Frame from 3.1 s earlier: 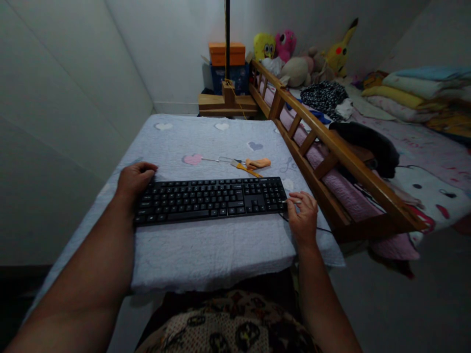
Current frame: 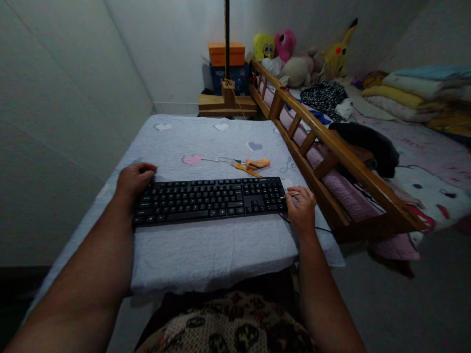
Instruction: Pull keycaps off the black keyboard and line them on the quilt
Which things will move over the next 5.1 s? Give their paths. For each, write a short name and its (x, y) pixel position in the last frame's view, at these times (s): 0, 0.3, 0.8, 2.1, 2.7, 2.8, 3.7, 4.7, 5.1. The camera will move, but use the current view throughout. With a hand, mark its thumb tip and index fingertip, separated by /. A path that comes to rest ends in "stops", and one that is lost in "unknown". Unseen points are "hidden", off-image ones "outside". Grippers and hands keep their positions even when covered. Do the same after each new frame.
right hand: (288, 195)/(284, 197) (291, 194)/(288, 197) (294, 197)/(290, 199) (297, 206)/(293, 209) (294, 207)/(290, 210) (293, 207)/(289, 210) (298, 206)/(295, 207) (264, 164)/(262, 167) (251, 169)/(252, 172)

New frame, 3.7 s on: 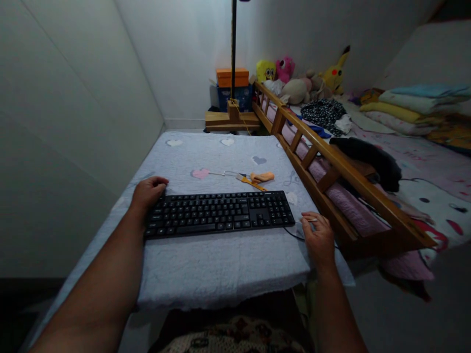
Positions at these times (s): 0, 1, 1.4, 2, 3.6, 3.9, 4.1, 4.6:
wire keycap puller with black handle: (243, 176) (243, 176) (243, 176) (243, 176) (247, 177) (249, 179) (251, 181) (266, 173)
right hand: (303, 220)/(300, 221) (269, 178)/(267, 180) (256, 182)/(257, 185) (250, 184)/(248, 186) (252, 181)/(251, 182) (254, 183)/(252, 183) (256, 184)/(254, 183) (270, 177)/(269, 174)

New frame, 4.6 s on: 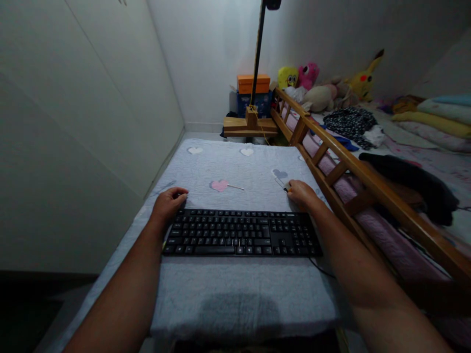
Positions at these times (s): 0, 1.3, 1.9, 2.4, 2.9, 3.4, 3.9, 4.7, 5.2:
wire keycap puller with black handle: (286, 187) (293, 189) (292, 188) (300, 189) (297, 185) (297, 185) hidden hidden (299, 174)
yellow-handled brush: hidden (295, 199) (295, 194) (304, 195) (307, 201) stops
thin white cleaning stick: (235, 186) (235, 186) (235, 186) (235, 186) (235, 186) (235, 187) (285, 190) hidden hidden
right hand: (290, 192)/(289, 189) (299, 191)/(301, 186) (292, 195)/(291, 188) (301, 194)/(300, 187) (261, 190)/(255, 190) (243, 189)/(242, 188) (290, 193)/(286, 195) (292, 182)/(295, 181) (296, 165)/(298, 168)

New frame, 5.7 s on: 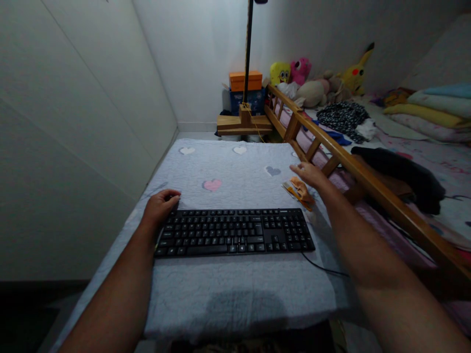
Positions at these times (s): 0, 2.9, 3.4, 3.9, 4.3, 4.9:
wire keycap puller with black handle: hidden hidden hidden (291, 215) (242, 212) (231, 204)

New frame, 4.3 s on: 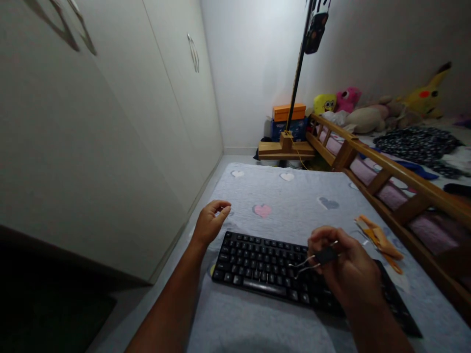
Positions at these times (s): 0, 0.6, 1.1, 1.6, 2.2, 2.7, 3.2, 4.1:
wire keycap puller with black handle: (325, 255) (309, 243) (300, 241) (287, 248) (279, 237) (264, 238) (261, 233) (252, 233)
right hand: (332, 228)/(315, 240) (320, 221)/(304, 229) (308, 225)/(300, 231) (287, 243)/(288, 240) (276, 238)/(276, 232) (260, 233)/(262, 229) (253, 235)/(257, 230) (241, 238)/(243, 236)

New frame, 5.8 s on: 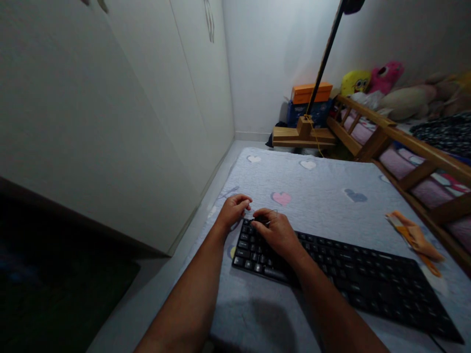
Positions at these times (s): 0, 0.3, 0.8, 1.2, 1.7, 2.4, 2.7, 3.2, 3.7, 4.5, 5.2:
left hand: (251, 202)/(251, 203) (251, 204)/(252, 204) (245, 211)/(250, 213) (244, 213)/(250, 213) (245, 216)/(249, 214) (247, 222)/(250, 219) stops

